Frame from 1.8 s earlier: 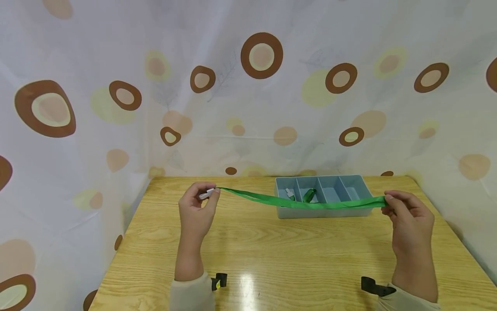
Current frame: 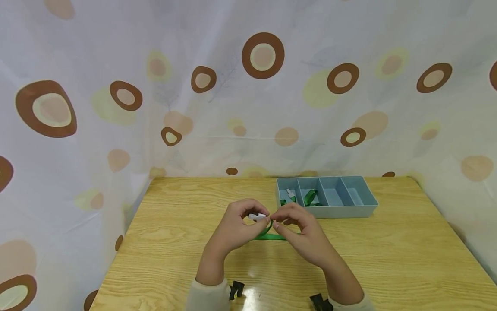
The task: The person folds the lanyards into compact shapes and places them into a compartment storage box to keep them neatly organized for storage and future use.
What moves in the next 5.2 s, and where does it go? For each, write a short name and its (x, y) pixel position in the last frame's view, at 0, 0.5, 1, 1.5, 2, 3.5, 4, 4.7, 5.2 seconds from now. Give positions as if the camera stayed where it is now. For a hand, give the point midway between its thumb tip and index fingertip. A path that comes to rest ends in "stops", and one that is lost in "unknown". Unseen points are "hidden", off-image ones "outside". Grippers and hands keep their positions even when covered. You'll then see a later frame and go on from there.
green lanyard with white clip: (266, 233) (265, 235) (265, 234) (264, 234) (264, 235) (262, 239) (263, 240) (280, 241) (280, 239)
left hand: (274, 216) (272, 214) (271, 214) (271, 214) (271, 215) (276, 216) (278, 216) (267, 212) (255, 209)
right hand: (276, 220) (274, 222) (274, 218) (274, 220) (273, 222) (270, 223) (270, 227) (278, 231) (290, 242)

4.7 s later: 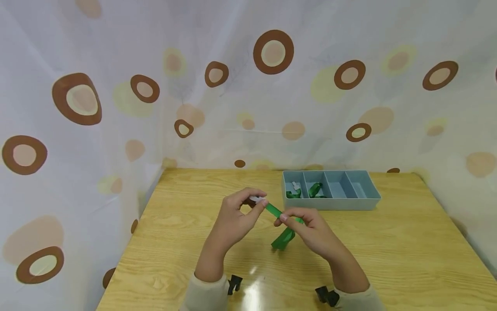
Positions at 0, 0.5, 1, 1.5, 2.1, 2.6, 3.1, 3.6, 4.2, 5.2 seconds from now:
green lanyard with white clip: (285, 226) (285, 224) (289, 224) (287, 227) (290, 224) (290, 225) (286, 219) (290, 218) (295, 213) (295, 207)
left hand: (273, 199) (262, 196) (253, 192) (233, 185) (239, 182) (229, 182) (222, 183) (222, 185) (223, 186) (217, 185)
right hand: (284, 218) (295, 228) (314, 236) (335, 251) (340, 254) (353, 258) (367, 249) (375, 245) (391, 232) (391, 219)

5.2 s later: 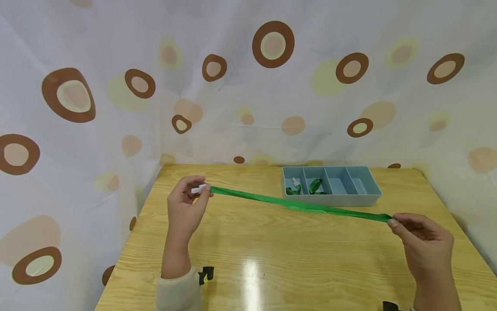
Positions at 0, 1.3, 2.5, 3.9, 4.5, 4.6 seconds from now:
green lanyard with white clip: (295, 205) (296, 204) (295, 210) (276, 224) stops
left hand: (215, 183) (213, 182) (218, 184) (256, 191) (270, 196) (272, 197)
right hand: (393, 217) (393, 214) (388, 207) (313, 196) (296, 197) (294, 198)

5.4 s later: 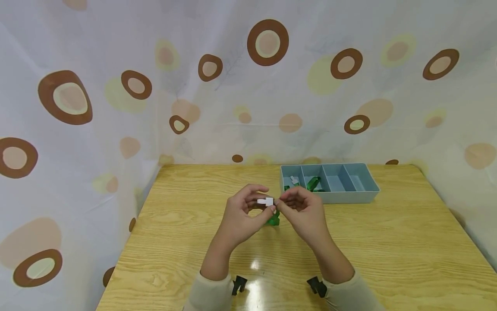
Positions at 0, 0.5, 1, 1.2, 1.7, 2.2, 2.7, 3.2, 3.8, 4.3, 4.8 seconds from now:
green lanyard with white clip: (273, 217) (274, 217) (274, 216) (274, 214) (268, 209) (263, 208) (260, 206) (263, 203) stops
left hand: (277, 199) (278, 199) (276, 196) (273, 194) (267, 190) (259, 186) (247, 181) (238, 179) (229, 176) stops
right hand: (282, 199) (283, 199) (284, 198) (280, 203) (269, 215) (269, 227) (269, 225) (283, 217) (295, 222) (303, 222) (306, 219)

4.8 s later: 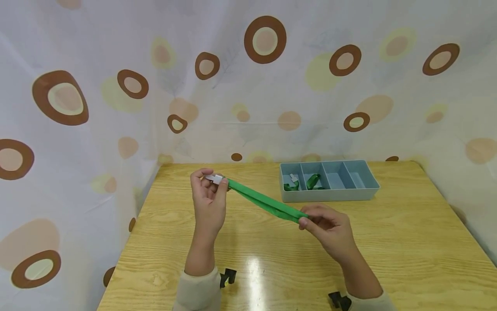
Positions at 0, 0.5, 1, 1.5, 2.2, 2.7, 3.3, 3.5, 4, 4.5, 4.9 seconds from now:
green lanyard with white clip: (264, 201) (261, 206) (263, 208) (263, 214) (260, 212) (261, 209) (264, 203) (267, 201) stops
left hand: (227, 174) (227, 175) (230, 175) (233, 176) (231, 176) (230, 176) (230, 175) (232, 176) (241, 182) (235, 179) (235, 179)
right hand: (305, 218) (300, 228) (303, 230) (298, 242) (295, 239) (299, 235) (309, 222) (313, 215) (317, 214) stops

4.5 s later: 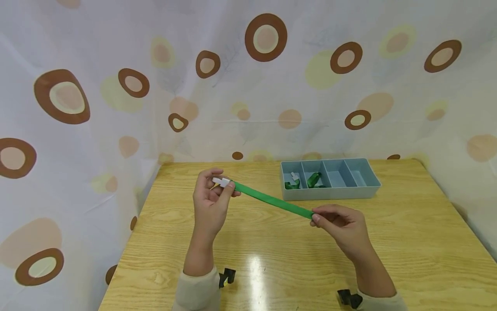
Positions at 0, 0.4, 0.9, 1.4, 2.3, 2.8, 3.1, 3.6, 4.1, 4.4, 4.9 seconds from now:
green lanyard with white clip: (269, 200) (271, 199) (273, 199) (275, 200) (276, 213) (275, 218) (277, 216) (281, 217) (278, 212) stops
left hand: (236, 177) (236, 178) (240, 179) (242, 180) (254, 187) (270, 194) (277, 198) (279, 201) (280, 203) (281, 207) (287, 212)
right hand: (317, 213) (320, 211) (321, 212) (322, 208) (317, 208) (300, 206) (293, 206) (291, 207) (288, 207) stops

